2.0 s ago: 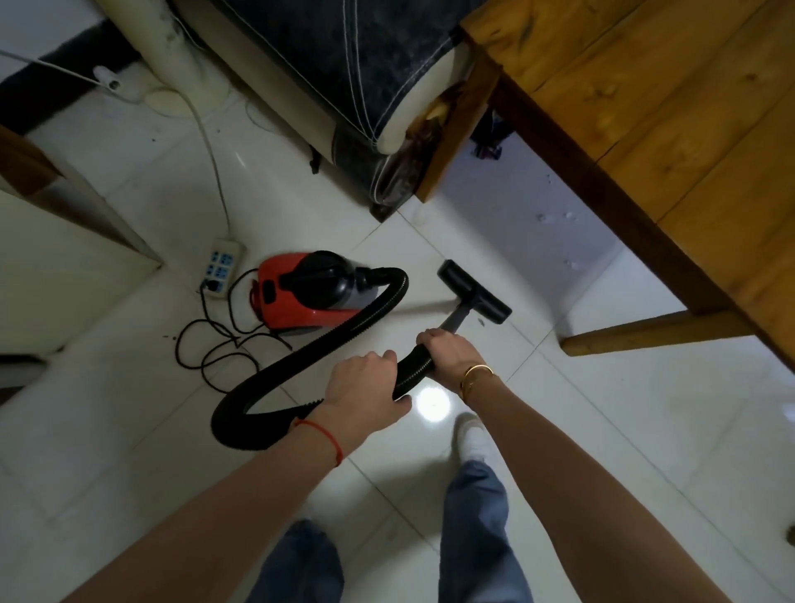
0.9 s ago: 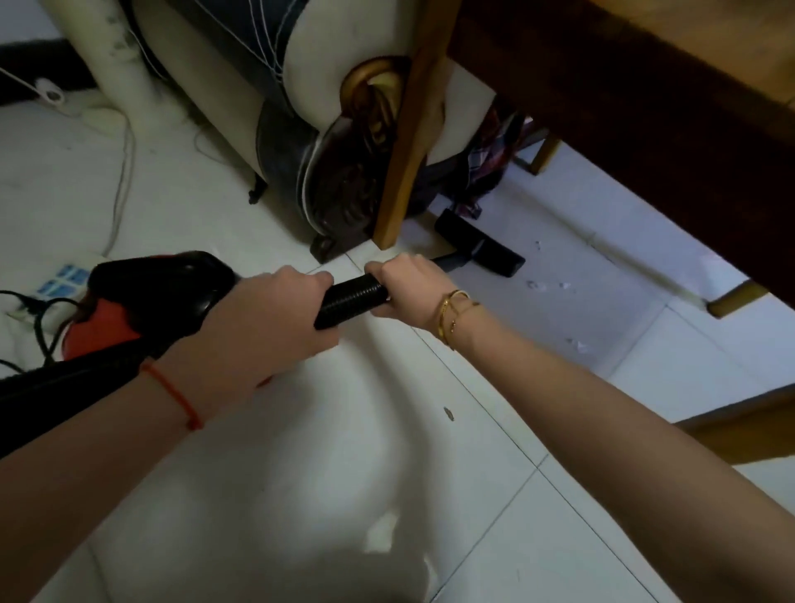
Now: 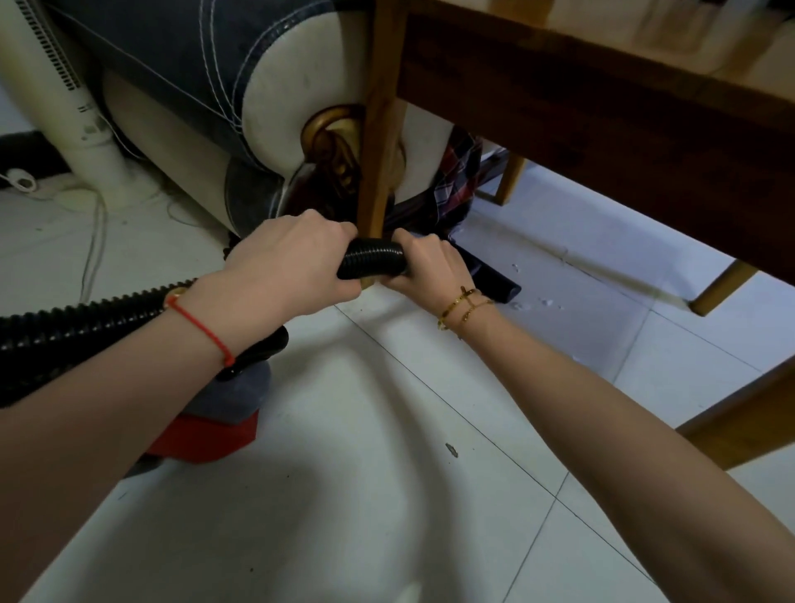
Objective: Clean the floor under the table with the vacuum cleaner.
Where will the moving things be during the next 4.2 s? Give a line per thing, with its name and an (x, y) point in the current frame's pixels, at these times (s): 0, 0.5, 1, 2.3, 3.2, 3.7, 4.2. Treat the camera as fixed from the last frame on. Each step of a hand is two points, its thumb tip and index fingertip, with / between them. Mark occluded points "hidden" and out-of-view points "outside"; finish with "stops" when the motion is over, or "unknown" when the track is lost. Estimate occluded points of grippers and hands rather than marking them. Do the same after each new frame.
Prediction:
vacuum cleaner hose with black floor nozzle: (371, 257) (445, 250) (463, 265) (477, 277) (501, 297) (495, 350) (481, 286)
left hand: (360, 273)/(347, 250) (431, 256)/(427, 231) (451, 275)/(443, 250) (467, 291)/(456, 260) (520, 281)/(467, 255) (524, 367)/(477, 366) (485, 294)/(459, 278)
right hand: (377, 272)/(395, 252) (441, 264)/(450, 248) (457, 277)/(462, 266) (471, 288)/(477, 272) (503, 327)/(484, 309) (499, 368)/(479, 337) (484, 298)/(482, 282)

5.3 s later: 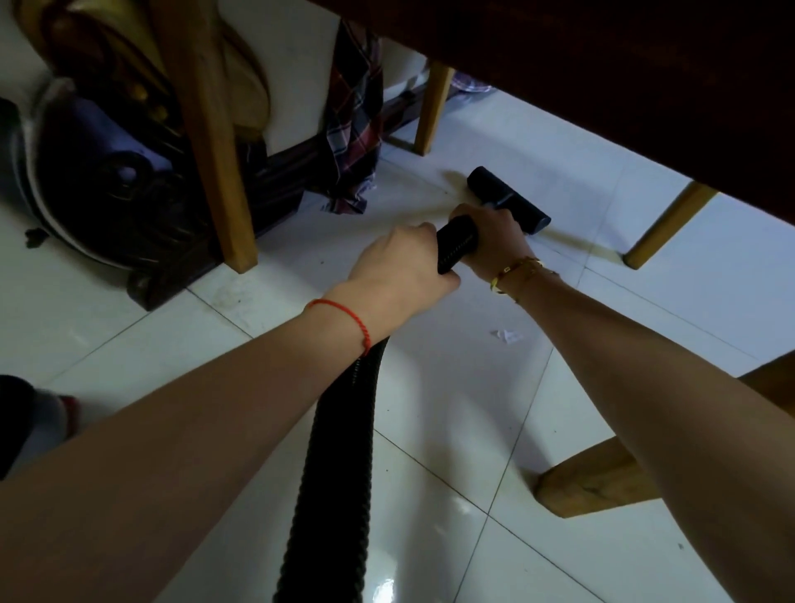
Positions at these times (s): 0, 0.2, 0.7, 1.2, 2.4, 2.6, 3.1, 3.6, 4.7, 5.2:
vacuum cleaner hose with black floor nozzle: (455, 241) (448, 249) (367, 314) (200, 437) (461, 339) (480, 304) (498, 274) (463, 290) (174, 369) (292, 260)
left hand: (449, 270)/(431, 253) (441, 281)/(423, 264) (354, 359)/(334, 332) (149, 563)/(146, 502) (449, 387)/(431, 359) (469, 343)/(452, 314) (490, 303)/(470, 279) (455, 325)/(436, 301) (105, 462)/(78, 432) (268, 305)/(243, 276)
right hand: (456, 237)/(457, 229) (449, 246)/(453, 235) (382, 312)/(397, 290) (268, 405)/(297, 373) (467, 339)/(481, 316) (482, 298)/(495, 290) (502, 272)/(505, 265) (464, 284)/(469, 273) (214, 360)/(228, 324) (302, 272)/(305, 240)

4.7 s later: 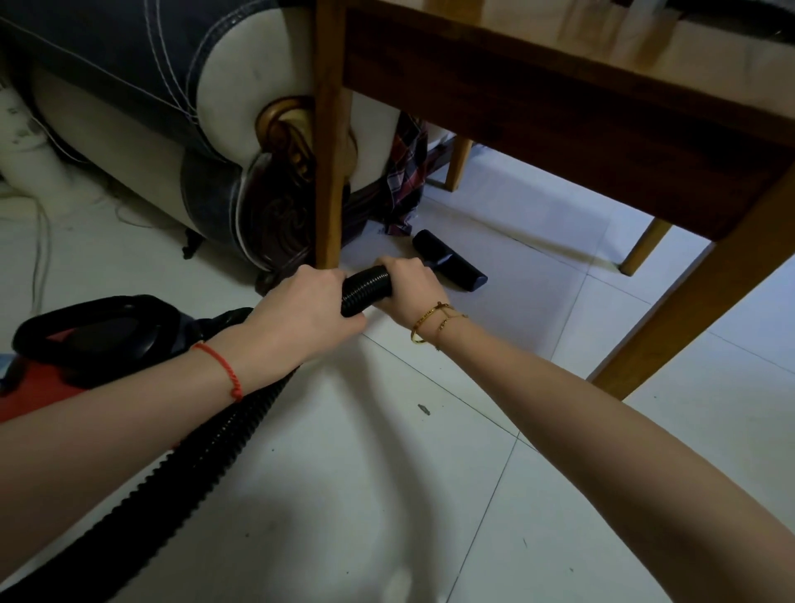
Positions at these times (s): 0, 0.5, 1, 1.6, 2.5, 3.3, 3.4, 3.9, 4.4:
vacuum cleaner hose with black floor nozzle: (365, 287) (401, 246) (449, 205) (444, 209) (335, 278) (381, 257) (400, 246) (459, 215) (468, 221)
left hand: (359, 310)/(346, 300) (401, 263)/(384, 251) (444, 215)/(432, 205) (438, 220)/(428, 208) (329, 298)/(317, 282) (376, 272)/(365, 255) (393, 258)/(383, 242) (448, 221)/(438, 207) (456, 227)/(448, 210)
right hand: (370, 293)/(374, 276) (400, 257)/(400, 239) (446, 203)/(448, 206) (441, 208)/(443, 206) (338, 281)/(349, 266) (387, 263)/(392, 251) (401, 253)/(407, 242) (453, 215)/(461, 213) (468, 218)/(471, 216)

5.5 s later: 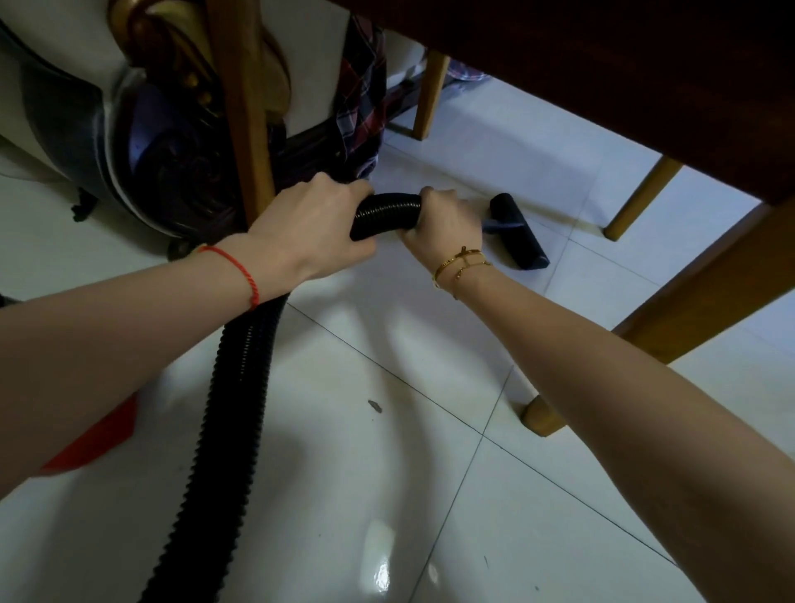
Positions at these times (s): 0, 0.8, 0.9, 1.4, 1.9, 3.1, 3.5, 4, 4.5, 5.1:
vacuum cleaner hose with black floor nozzle: (388, 213) (492, 212) (492, 211) (440, 216) (363, 245) (475, 240) (479, 242) (394, 248) (279, 276) (323, 278)
left hand: (375, 229)/(370, 199) (477, 220)/(471, 202) (478, 220)/(471, 202) (422, 226)/(419, 205) (345, 262)/(338, 232) (450, 247)/(453, 225) (455, 248)/(457, 227) (368, 261)/(377, 231) (236, 308)/(252, 259) (277, 312)/(299, 259)
right hand: (405, 216)/(420, 205) (503, 213)/(510, 208) (502, 214)/(510, 208) (450, 213)/(464, 211) (375, 247)/(389, 239) (484, 241)/(493, 241) (489, 242)/(497, 245) (412, 253)/(425, 257) (319, 279)/(336, 285) (356, 285)/(373, 294)

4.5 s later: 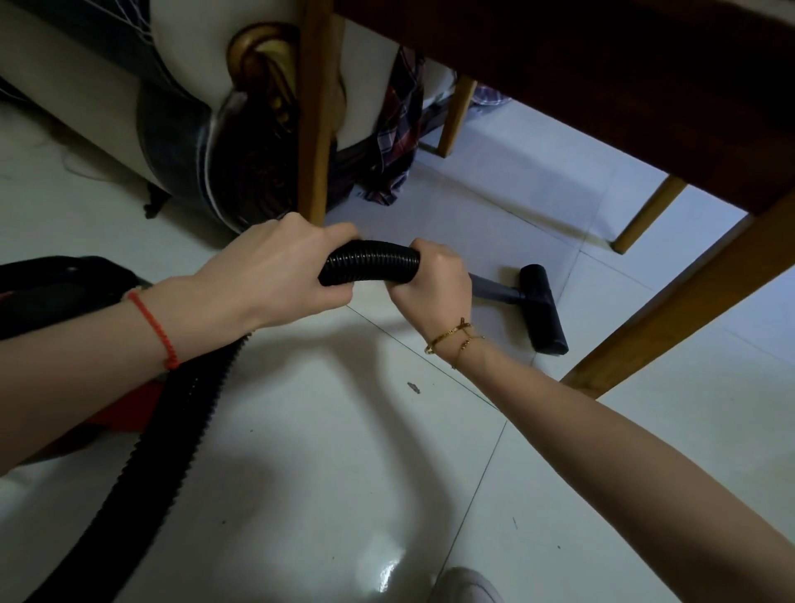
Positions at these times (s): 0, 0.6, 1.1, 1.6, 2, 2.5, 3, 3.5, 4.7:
vacuum cleaner hose with black floor nozzle: (371, 261) (414, 261) (491, 258) (525, 252) (497, 252) (409, 256) (335, 261) (371, 238) (420, 193)
left hand: (351, 281)/(362, 245) (393, 281)/(407, 244) (477, 268)/(484, 241) (509, 254)/(513, 234) (483, 259)/(484, 236) (394, 274)/(390, 247) (322, 286)/(313, 256) (366, 257)/(352, 233) (412, 205)/(401, 187)
right hand: (394, 267)/(407, 272) (430, 271)/(445, 278) (493, 266)/(506, 271) (528, 253)/(535, 256) (503, 257)/(510, 256) (421, 258)/(425, 257) (344, 261)/(354, 255) (371, 243)/(378, 235) (416, 197)/(418, 196)

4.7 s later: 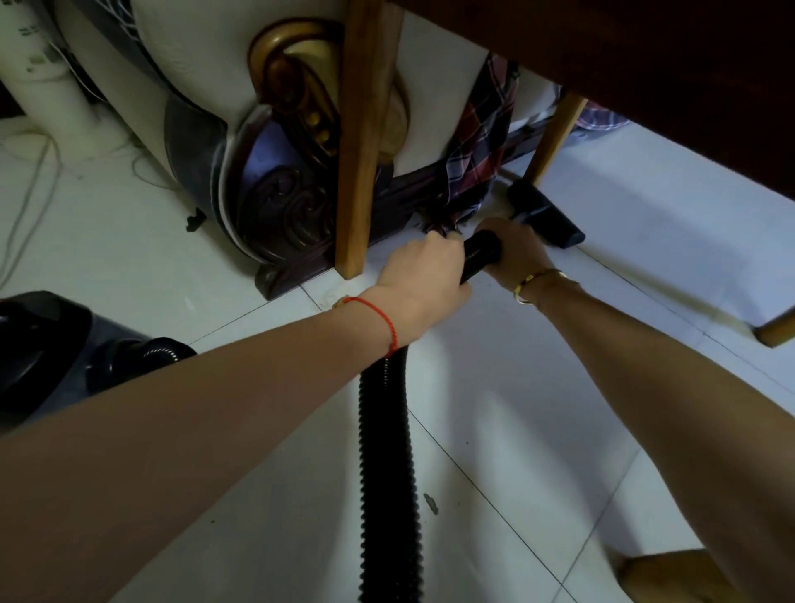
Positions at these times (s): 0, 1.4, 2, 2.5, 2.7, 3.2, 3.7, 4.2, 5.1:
vacuum cleaner hose with black floor nozzle: (479, 251) (209, 467) (348, 353) (477, 297) (510, 290) (564, 289) (488, 310) (354, 368) (569, 354)
left hand: (462, 271)/(451, 243) (139, 584)/(126, 503) (322, 404)/(313, 348) (458, 321)/(447, 291) (491, 310)/(485, 282) (540, 302)/(537, 277) (469, 331)/(467, 299) (313, 418)/(343, 368) (543, 372)/(561, 340)
right hand: (476, 251)/(478, 251) (253, 427)/(268, 416) (369, 340)/(376, 332) (481, 292)/(487, 289) (519, 284)/(524, 282) (574, 285)/(575, 283) (507, 310)/(520, 303) (392, 359)/(421, 355) (588, 355)/(610, 355)

